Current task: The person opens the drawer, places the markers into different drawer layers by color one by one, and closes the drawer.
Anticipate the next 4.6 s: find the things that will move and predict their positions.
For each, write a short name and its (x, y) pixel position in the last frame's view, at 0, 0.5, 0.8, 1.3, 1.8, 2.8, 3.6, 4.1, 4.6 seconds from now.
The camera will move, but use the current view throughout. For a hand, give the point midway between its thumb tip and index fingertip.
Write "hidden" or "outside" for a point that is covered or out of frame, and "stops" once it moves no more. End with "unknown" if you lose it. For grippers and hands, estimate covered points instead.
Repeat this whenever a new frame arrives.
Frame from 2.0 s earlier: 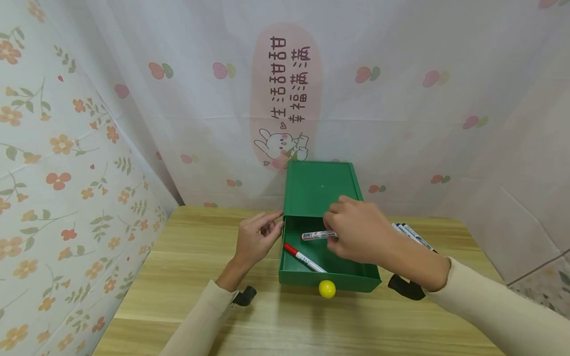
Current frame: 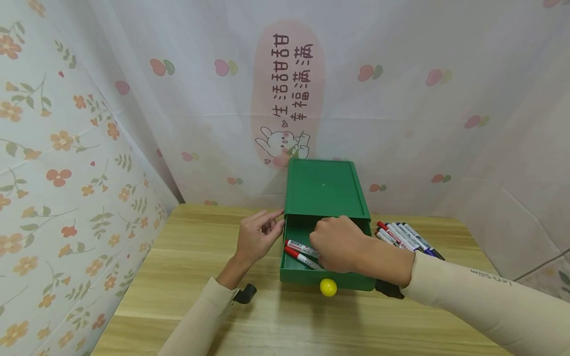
right hand: (325, 254) (327, 255) (329, 246) (361, 214) (392, 225) (404, 256) (401, 257) stops

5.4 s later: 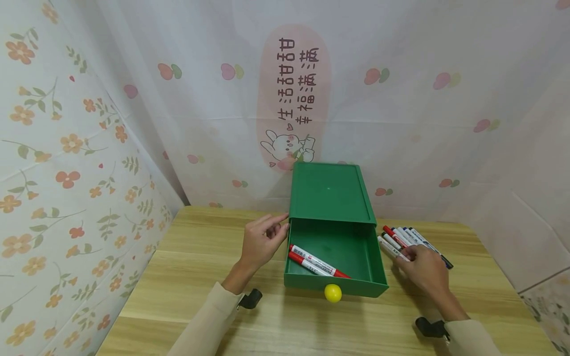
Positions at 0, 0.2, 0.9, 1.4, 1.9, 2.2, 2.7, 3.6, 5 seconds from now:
white marker with red cap: (397, 253) (397, 252) (397, 247) (397, 244) (397, 239) (397, 237) (396, 232) (398, 223) (387, 213)
right hand: (404, 260) (405, 260) (405, 254) (403, 249) (403, 246) (403, 244) (405, 239) (411, 230) (399, 221)

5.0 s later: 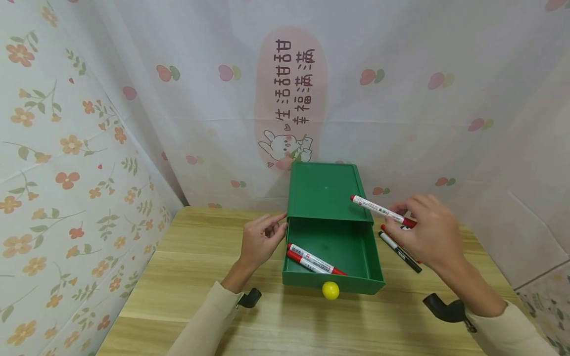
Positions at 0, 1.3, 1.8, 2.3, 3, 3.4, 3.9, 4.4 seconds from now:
white marker with red cap: (383, 211) (337, 230) (332, 232) (324, 238) (319, 245) (320, 250) stops
right hand: (396, 219) (351, 233) (341, 235) (334, 238) (332, 248) (331, 253) stops

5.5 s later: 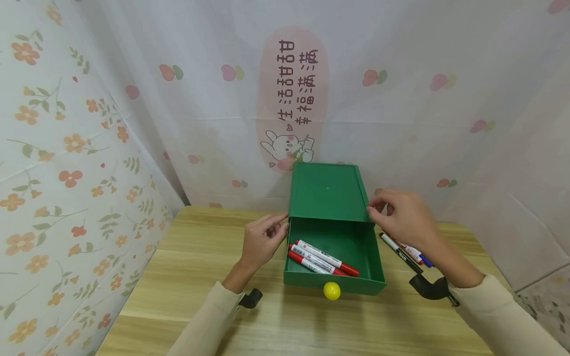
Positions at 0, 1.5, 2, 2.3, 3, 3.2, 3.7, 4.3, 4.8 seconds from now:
red-capped marker with red label: (401, 242) (401, 242) (400, 242) (401, 242) (400, 243) (401, 242) (399, 236) (400, 231) (397, 224)
right hand: (373, 211) (413, 250) (413, 250) (413, 251) (412, 252) (413, 252) (411, 247) (413, 242) (409, 235)

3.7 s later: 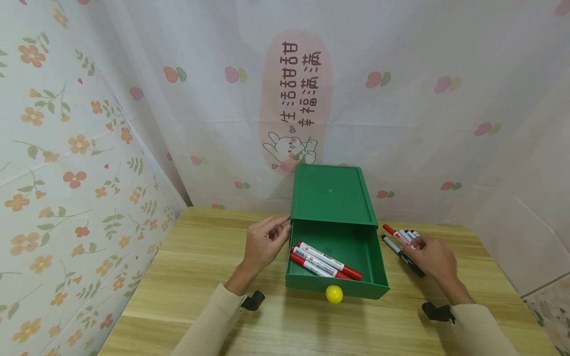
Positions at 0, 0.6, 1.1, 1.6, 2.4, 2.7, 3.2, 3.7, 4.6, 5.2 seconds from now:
red-capped marker with red label: (403, 239) (404, 235) (400, 227) (398, 222) (395, 218) (384, 222) (362, 231) (346, 242) (337, 249) (335, 252)
right hand: (414, 250) (416, 245) (412, 238) (413, 233) (411, 230) (402, 233) (381, 241) (363, 248) (351, 254) (349, 259)

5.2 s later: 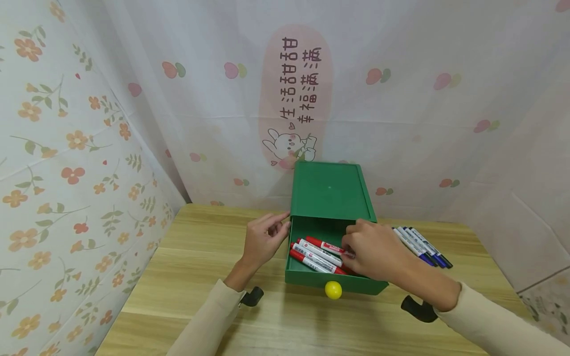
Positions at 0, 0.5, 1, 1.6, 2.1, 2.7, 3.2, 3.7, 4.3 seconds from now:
right hand: (348, 256) (349, 257) (347, 256) (356, 246) (357, 268) (345, 300) (340, 300) (340, 297) (341, 282)

